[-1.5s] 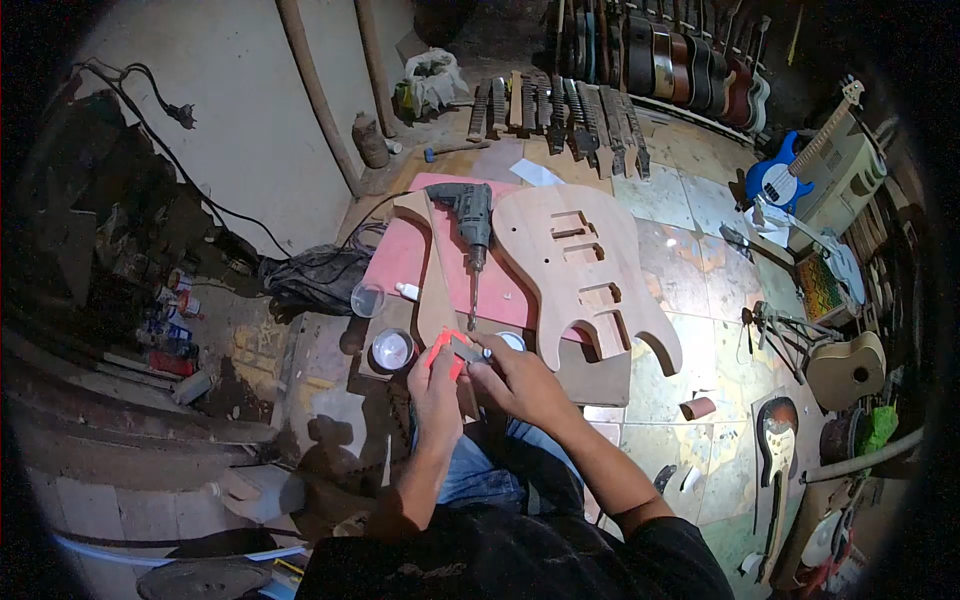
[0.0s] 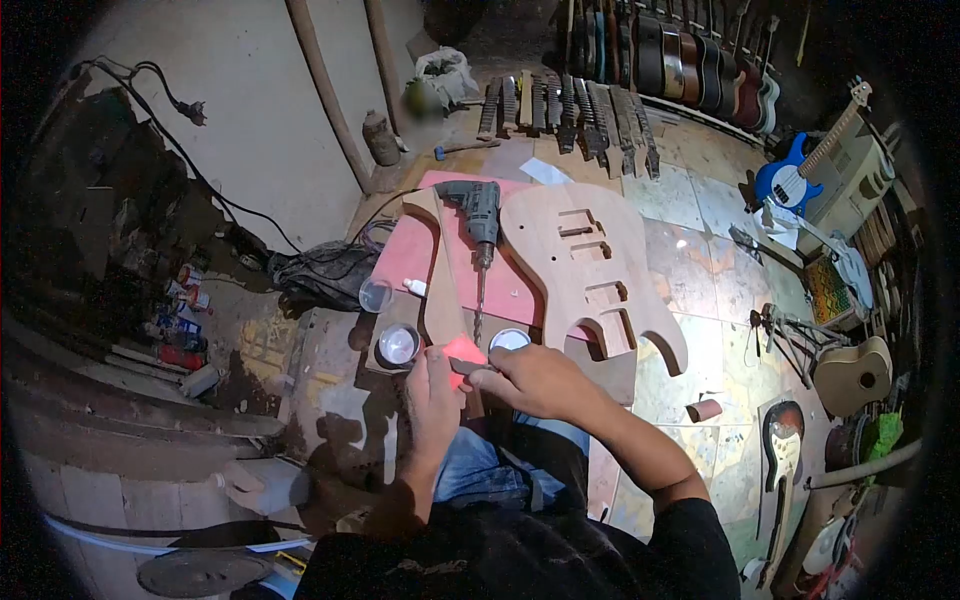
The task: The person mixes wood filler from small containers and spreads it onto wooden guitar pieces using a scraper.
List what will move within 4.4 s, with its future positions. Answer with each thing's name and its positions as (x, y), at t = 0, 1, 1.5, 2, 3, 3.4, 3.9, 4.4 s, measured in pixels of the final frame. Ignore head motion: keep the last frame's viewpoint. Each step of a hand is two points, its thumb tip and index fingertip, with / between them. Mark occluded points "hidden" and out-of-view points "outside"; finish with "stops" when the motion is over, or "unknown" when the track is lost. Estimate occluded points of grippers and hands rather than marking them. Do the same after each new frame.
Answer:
red plastic scraper: (459, 357) (452, 365) (452, 358) (454, 337) (419, 362) (425, 367) (447, 318) (434, 326)
red utility knife: (474, 369) (495, 299) (454, 300) stops
open can of white filler: (398, 346) (398, 346) (398, 346) (398, 344) (410, 370) (414, 368) (396, 359) (383, 340)
left hand: (434, 348)/(461, 360) (427, 354)/(445, 370) (431, 357)/(434, 363) (419, 365)/(385, 336) (429, 365)/(395, 348) (436, 368)/(398, 350) (432, 363)/(384, 347) (418, 344)/(371, 333)
right hand: (480, 377)/(499, 371) (500, 323)/(508, 283) (456, 347)/(450, 341) (459, 339)/(455, 336) (428, 364)/(434, 349) (427, 367)/(429, 350) (453, 315)/(453, 306) (454, 338)/(448, 328)

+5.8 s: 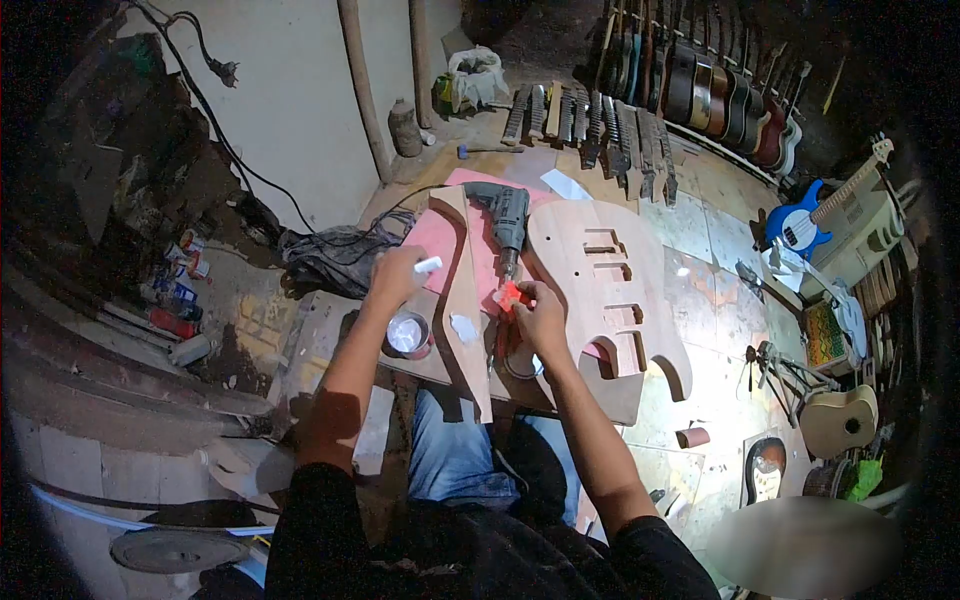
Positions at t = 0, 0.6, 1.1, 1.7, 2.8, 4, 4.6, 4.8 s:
small white hardener tube: (427, 265) (411, 296) (459, 365) (472, 393) (466, 362) (455, 356) (460, 362) (460, 363)
left hand: (429, 276)/(426, 263) (408, 289)/(405, 290) (455, 359)/(452, 362) (470, 386)/(468, 390) (463, 374)/(458, 367) (460, 384)/(458, 373) (467, 374)/(465, 370) (468, 373)/(466, 371)
right hand: (517, 301)/(523, 286) (509, 302)/(517, 287) (478, 361)/(482, 358) (515, 388)/(517, 377) (477, 393)/(473, 375) (466, 377)/(473, 365) (473, 366)/(477, 368) (476, 364)/(481, 369)

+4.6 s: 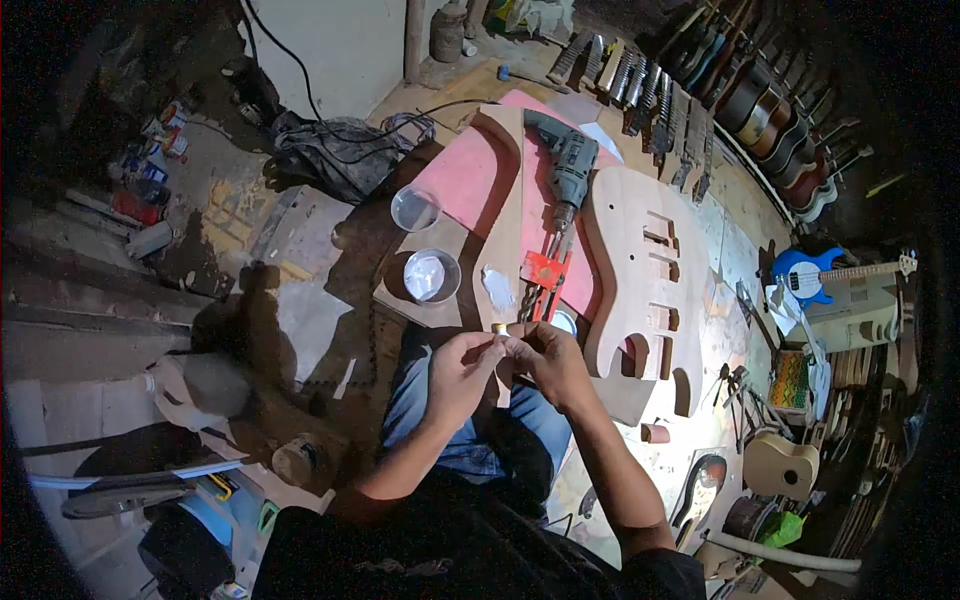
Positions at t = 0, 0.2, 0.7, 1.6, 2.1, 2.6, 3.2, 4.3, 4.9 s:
small white hardener tube: (499, 336) (499, 336) (499, 330) (509, 316) (513, 318) (532, 320) (559, 324) (585, 388) (548, 228)
left hand: (500, 348)/(494, 339) (502, 347)/(496, 342) (501, 343)/(498, 338) (520, 372)/(477, 320) (520, 371)/(479, 317) (520, 375)/(480, 324) (393, 417)/(377, 366) (428, 424)/(410, 405) (485, 405)/(471, 401)
right hand: (510, 341)/(510, 342) (513, 338)/(513, 342) (508, 340)/(501, 339) (517, 318)/(534, 331) (521, 319)/(539, 326) (515, 315)/(534, 319) (561, 339)/(565, 345) (574, 393)/(575, 385) (546, 228)/(560, 216)

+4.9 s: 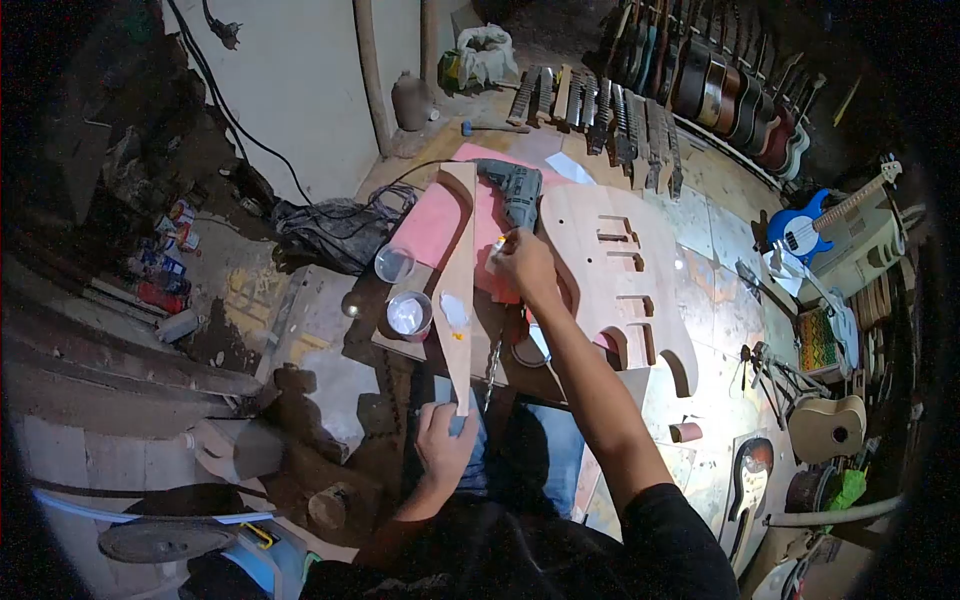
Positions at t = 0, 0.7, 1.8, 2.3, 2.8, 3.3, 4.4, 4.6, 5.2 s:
red plastic scraper: (504, 288) (503, 284) (403, 317) (455, 306) (476, 325) (467, 349) (475, 304) (452, 312) (459, 286)
long curved wood offcut: (456, 280) (451, 283) (430, 272) (430, 272) (430, 272) (426, 289) (436, 286) (435, 285) (449, 296)
left hand: (472, 413)/(458, 411) (480, 413)/(464, 405) (417, 337)/(391, 307) (427, 338)/(390, 309) (472, 405)/(447, 390) (459, 389)/(453, 383) (455, 387)/(449, 379) (455, 388)/(449, 382) (470, 392)/(457, 357)
right hand: (500, 254)/(511, 241) (514, 286)/(526, 279) (415, 311)/(414, 302) (457, 298)/(454, 294) (488, 327)/(483, 316) (489, 360)/(480, 349) (481, 312)/(484, 302) (465, 328)/(465, 314) (476, 293)/(478, 282)

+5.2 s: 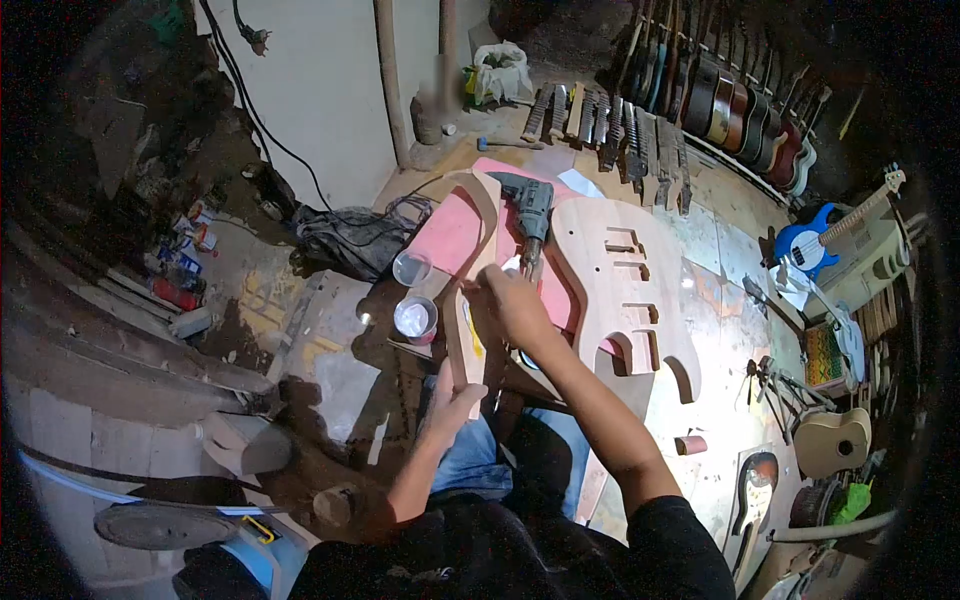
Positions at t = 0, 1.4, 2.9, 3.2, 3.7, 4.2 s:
red plastic scraper: (474, 288) (499, 341) hidden hidden hidden hidden
right hand: (490, 295)/(492, 284) (511, 340)/(518, 328) unknown

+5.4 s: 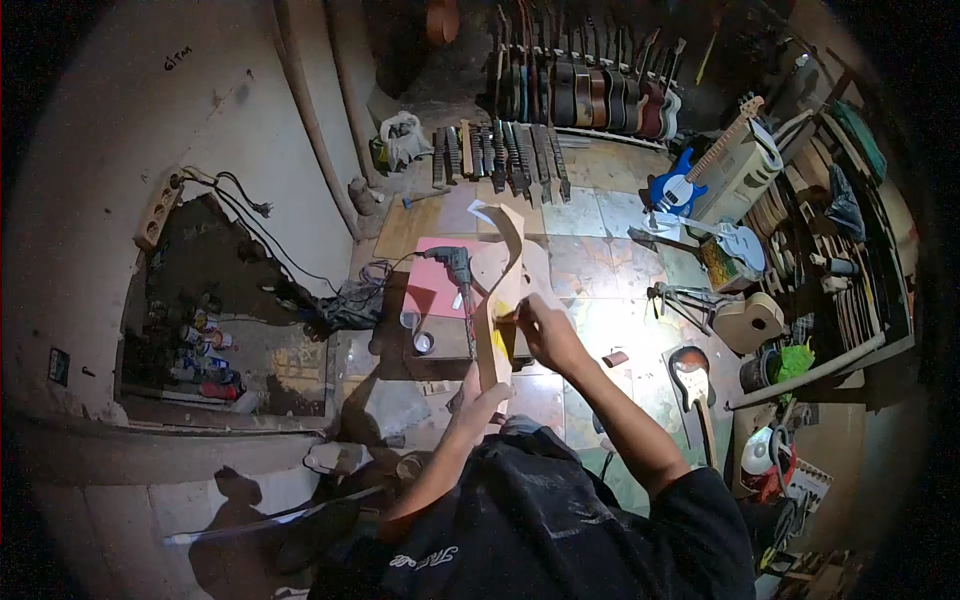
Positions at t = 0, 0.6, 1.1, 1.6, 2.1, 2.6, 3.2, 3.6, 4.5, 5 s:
red plastic scraper: (509, 316) (527, 328) (516, 342) (529, 343) (524, 349) (530, 306) (502, 337) (522, 317) (547, 314) (510, 354)
long curved wood offcut: (498, 301) (494, 305) (494, 302) (509, 308) (511, 317) (513, 312) (502, 315) (504, 317) (504, 322) (488, 312)
left hand: (507, 389)/(500, 363) (503, 384)/(498, 366) (513, 377)/(504, 359) (502, 380)/(502, 370) (481, 379)/(501, 380) (498, 392)/(500, 385) (493, 388)/(491, 382) (498, 394)/(495, 382) (480, 389)/(487, 394) (485, 376)/(484, 388)
right hand: (525, 321)/(526, 314) (530, 334)/(534, 327) (525, 339)/(534, 334) (541, 341)/(546, 340) (541, 362)/(540, 348) (544, 306)/(546, 299) (512, 345)/(518, 341) (529, 317)/(532, 312) (550, 322)/(552, 317) (518, 359)/(520, 353)

